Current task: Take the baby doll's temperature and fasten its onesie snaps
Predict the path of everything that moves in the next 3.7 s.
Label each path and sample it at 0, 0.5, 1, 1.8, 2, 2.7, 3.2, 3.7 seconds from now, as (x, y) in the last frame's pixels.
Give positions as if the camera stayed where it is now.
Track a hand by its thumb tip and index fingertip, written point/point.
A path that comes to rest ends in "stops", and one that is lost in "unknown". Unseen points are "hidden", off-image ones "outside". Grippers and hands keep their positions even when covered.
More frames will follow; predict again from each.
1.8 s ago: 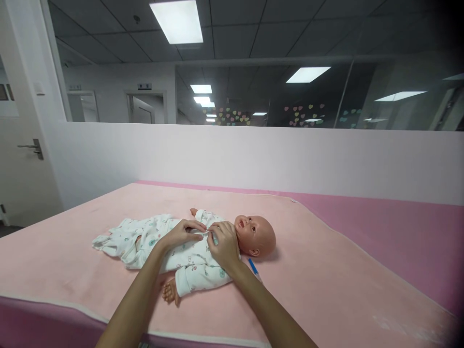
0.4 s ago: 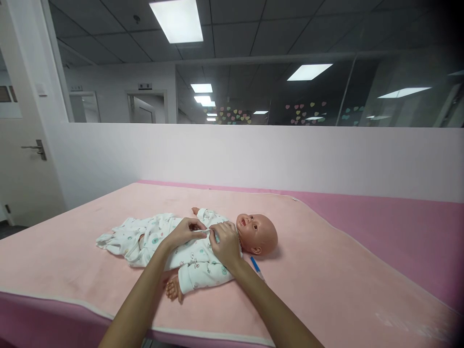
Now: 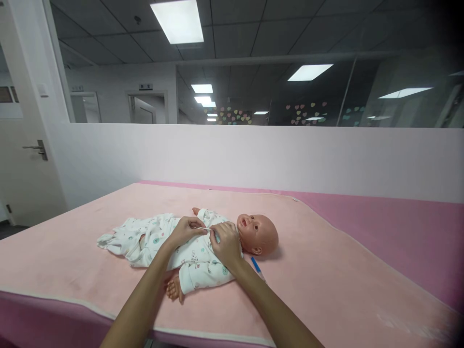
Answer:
left hand: (208, 232)/(206, 230) (209, 231)/(205, 230) (208, 230)/(202, 230) (208, 228)/(206, 229) (209, 228)/(206, 229) (198, 238)/(194, 234) (190, 239)/(188, 238) (190, 233)/(187, 235)

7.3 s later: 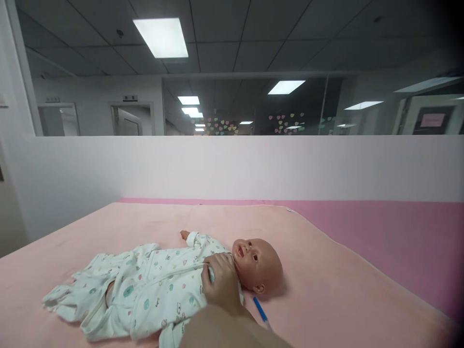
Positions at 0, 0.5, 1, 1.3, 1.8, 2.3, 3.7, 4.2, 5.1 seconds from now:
thermometer with blue end: (264, 318) (264, 318) (264, 318) (265, 320) (267, 322) (225, 257) hidden hidden hidden
white patterned baby onesie: hidden hidden (154, 287) (151, 286) (146, 286) (146, 285) (148, 281) (147, 280) (159, 291)

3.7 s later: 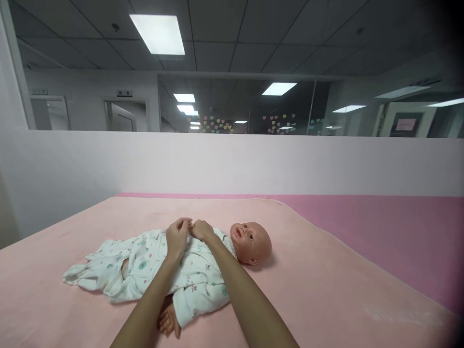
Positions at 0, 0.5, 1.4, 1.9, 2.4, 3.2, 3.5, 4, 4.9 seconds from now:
white patterned baby onesie: (160, 260) (158, 260) (170, 268) (170, 268) (170, 268) (170, 268) (170, 268) (170, 268) (161, 262)
left hand: (188, 224)/(194, 222) (185, 230)/(190, 230) (186, 234)/(189, 232) (173, 221)/(180, 229) (173, 221)/(181, 228) (178, 223)/(182, 228) (178, 223)/(182, 228) (182, 227)/(184, 229) (204, 230)/(207, 234)
right hand: (191, 224)/(196, 233) (190, 219)/(194, 230) (259, 220)/(257, 226) (260, 223)/(252, 225) (260, 223)/(255, 221) (261, 221)/(253, 226) (261, 220)/(254, 223) (260, 219)/(251, 226) (212, 253)/(206, 242)

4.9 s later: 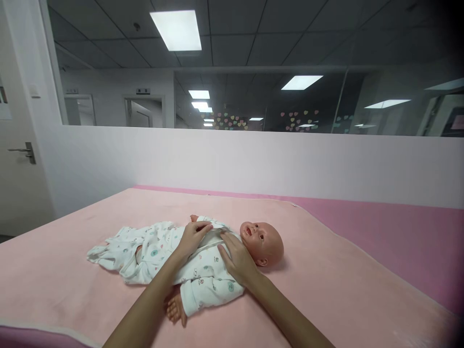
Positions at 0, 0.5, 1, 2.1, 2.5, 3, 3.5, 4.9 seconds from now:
thermometer with blue end: hidden hidden hidden hidden (233, 223) (273, 239) (284, 288) (284, 285)
left hand: (213, 224)/(215, 229) (218, 230)/(220, 239) (217, 230)/(220, 232) (215, 226)/(218, 229) (215, 228)/(218, 227) (222, 237)/(223, 244) (235, 239)/(236, 242) (233, 243)/(239, 241)
right hand: (220, 248)/(214, 237) (212, 238)/(212, 232) (218, 237)/(218, 237) (236, 240)/(224, 235) (252, 222)/(248, 215) (293, 251)/(296, 243) (296, 307)/(291, 306) (235, 243)/(229, 235)

